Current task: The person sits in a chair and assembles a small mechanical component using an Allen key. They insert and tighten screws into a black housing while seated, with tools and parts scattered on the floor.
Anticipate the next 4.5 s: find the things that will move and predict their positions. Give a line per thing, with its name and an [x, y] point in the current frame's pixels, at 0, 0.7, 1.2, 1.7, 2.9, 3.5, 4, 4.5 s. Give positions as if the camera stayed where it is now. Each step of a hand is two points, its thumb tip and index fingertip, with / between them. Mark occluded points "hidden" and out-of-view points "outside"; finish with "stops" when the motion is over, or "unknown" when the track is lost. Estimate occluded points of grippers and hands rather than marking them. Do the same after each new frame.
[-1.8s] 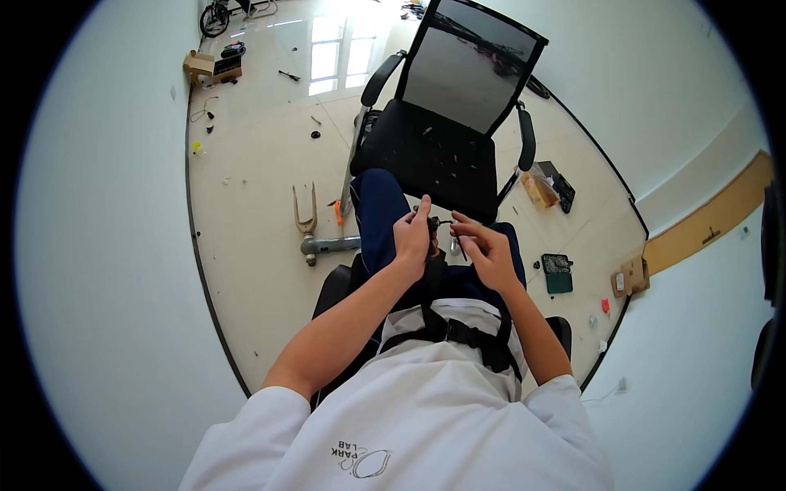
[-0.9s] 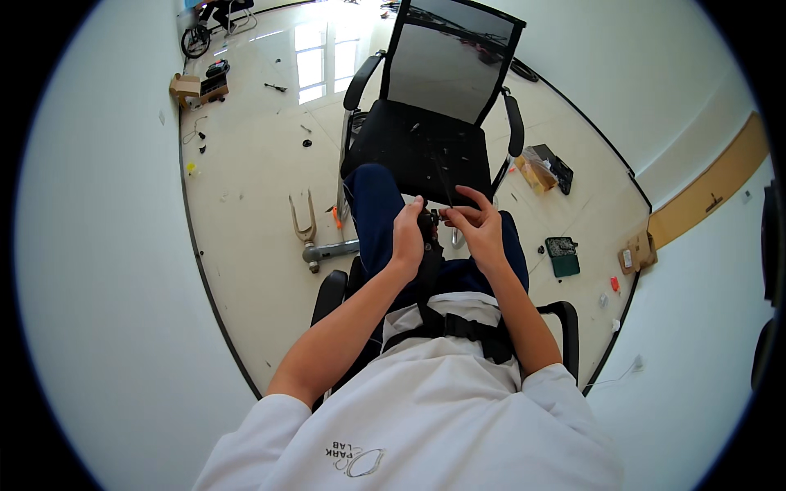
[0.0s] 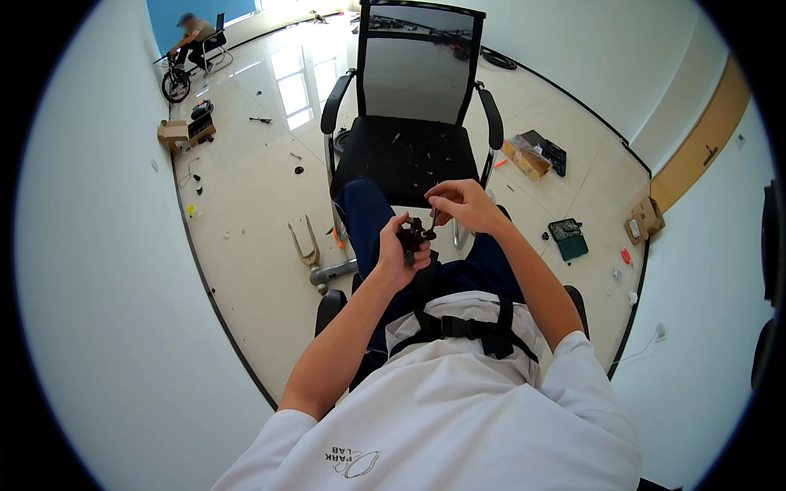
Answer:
black Allen key: [435, 215] [420, 202] [418, 206] [428, 204] [414, 211] [411, 209] stops
left hand: [404, 213]/[421, 233] [407, 216]/[418, 236] [393, 208]/[411, 234] [402, 214]/[420, 229] [393, 221]/[402, 228] [398, 223]/[406, 229] [393, 224]/[401, 229] [392, 223]/[399, 230]
right hand: [434, 202]/[428, 198] [426, 178]/[418, 176] [436, 199]/[423, 187] [440, 195]/[434, 185] [429, 201]/[425, 194] [431, 205]/[419, 191] [437, 216]/[413, 193] [445, 222]/[416, 196]

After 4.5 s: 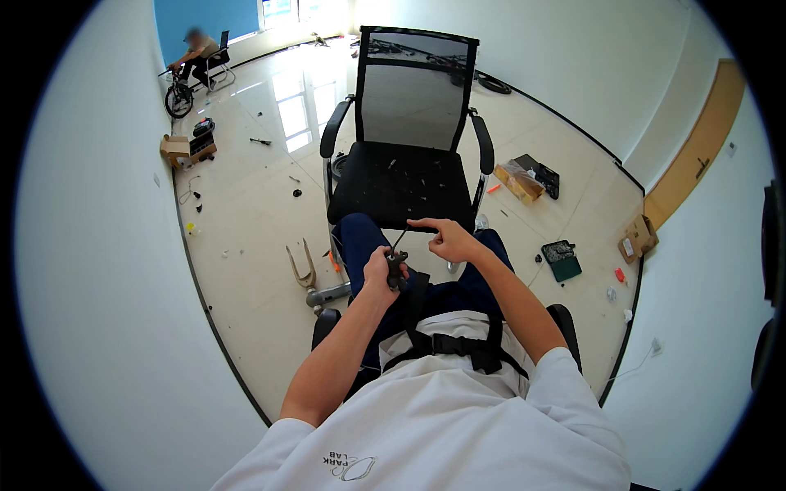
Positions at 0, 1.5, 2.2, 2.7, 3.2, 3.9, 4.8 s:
black Allen key: [400, 237] [417, 249] stops
left hand: [387, 247]/[394, 254] [376, 240]/[383, 248] stops
right hand: [437, 246]/[411, 221] [464, 285]/[443, 250] [489, 285]/[465, 250] [502, 295]/[506, 275] [505, 289]/[505, 283] [518, 297]/[516, 293] [502, 287]/[494, 266]

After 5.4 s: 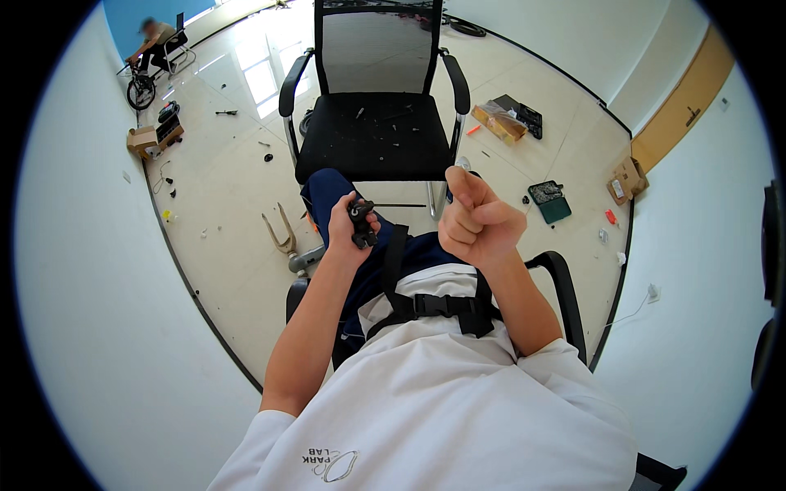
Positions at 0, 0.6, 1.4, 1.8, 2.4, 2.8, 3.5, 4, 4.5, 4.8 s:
black mechanical housing: [360, 223] [361, 223] [360, 223] [361, 223] [361, 223] [361, 223] [362, 222] [383, 230] [389, 229] [395, 228]
right hand: [477, 219]/[472, 201] [466, 213]/[469, 194] [479, 248]/[486, 235] [483, 287]/[496, 275] [504, 294]/[514, 270] [487, 287]/[499, 277] [419, 211]/[421, 208] [423, 199]/[423, 194] [429, 224]/[418, 178] [434, 219]/[420, 172]

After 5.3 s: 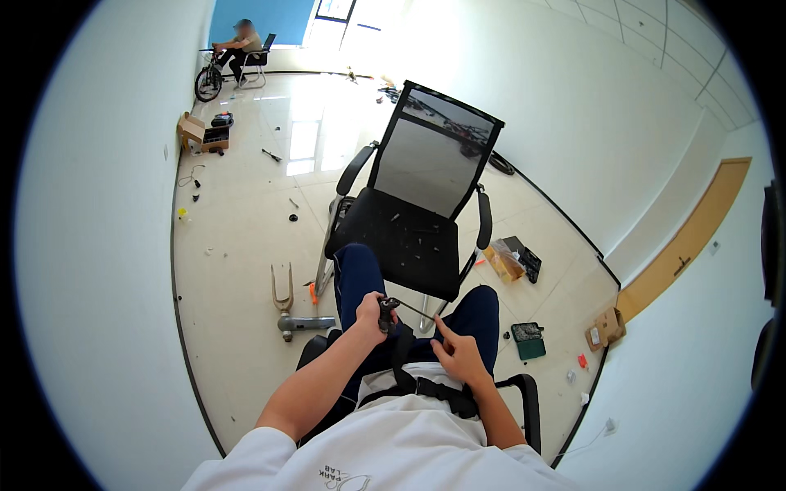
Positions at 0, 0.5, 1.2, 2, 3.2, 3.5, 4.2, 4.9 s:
black mechanical housing: [387, 313] [399, 323] [381, 314] [388, 326] [405, 309] [395, 303] [409, 315] [390, 297]
black Allen key: [418, 311] [377, 329] [407, 312] [363, 329] [420, 291] [396, 312] [409, 287] [399, 313]
left hand: [381, 294]/[387, 300] [390, 298]/[399, 307] [378, 294]/[385, 301] [400, 299]/[406, 306] [405, 287]/[416, 300] [392, 282]/[405, 293] [410, 294]/[418, 308] [382, 275]/[396, 282]
right hand: [434, 345]/[436, 316] [391, 359]/[371, 338] [427, 312]/[430, 333] [396, 344]/[390, 304] [422, 280]/[418, 275] [416, 336]/[407, 327] [394, 272]/[387, 261] [394, 320]/[391, 316]

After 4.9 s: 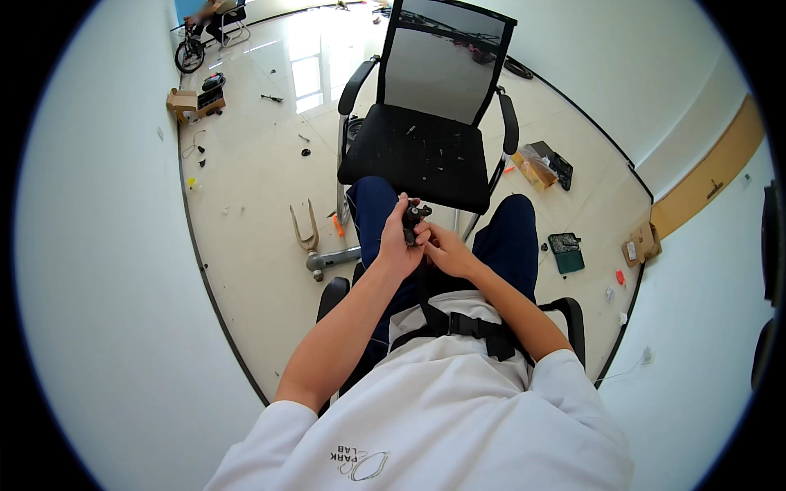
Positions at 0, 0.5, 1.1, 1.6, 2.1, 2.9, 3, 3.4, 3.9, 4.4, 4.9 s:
black mechanical housing: [413, 221] [416, 226] [420, 231] [424, 231] stops
black Allen key: [426, 237] [428, 234] [450, 209] [456, 216] [457, 219] [450, 208] [449, 208] [446, 204] [434, 209] [436, 213] [446, 206]
left hand: [401, 198]/[417, 204] [410, 201]/[421, 208] [421, 207]/[428, 213] [426, 206]/[431, 215] [432, 211]/[434, 220] [428, 213]/[428, 221] stops
right hand: [421, 246]/[418, 242] [416, 244]/[412, 233] [474, 209]/[469, 210] [477, 218]/[475, 215] [474, 216]/[474, 221] [455, 203]/[447, 203] [457, 201]/[447, 202] [460, 196]/[450, 178] [446, 208]/[436, 199] [444, 218]/[431, 199] [455, 193]/[446, 183]

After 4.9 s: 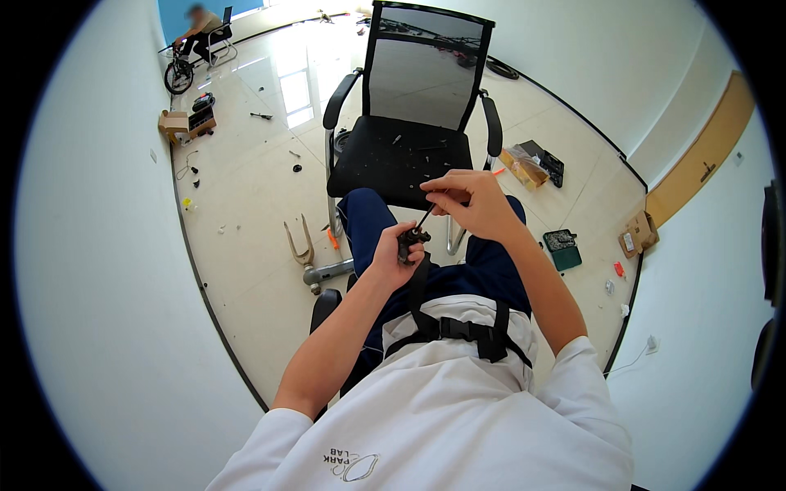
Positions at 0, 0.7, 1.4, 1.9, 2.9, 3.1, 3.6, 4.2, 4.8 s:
black mechanical housing: [410, 243] [410, 243] [407, 242] [411, 244] [409, 246] [409, 247] [404, 251] [405, 251] [409, 260]
black Allen key: [427, 212] [427, 207] [421, 213] [422, 212] [432, 219] [431, 223] [427, 227] [429, 226] [433, 231]
right hand: [434, 199]/[426, 189] [439, 191]/[435, 183] [441, 195]/[431, 191] [448, 181]/[426, 187] [447, 190]/[441, 190] [448, 197]/[446, 191] [445, 212]/[439, 206] [447, 218]/[436, 215] [441, 223]/[431, 211]

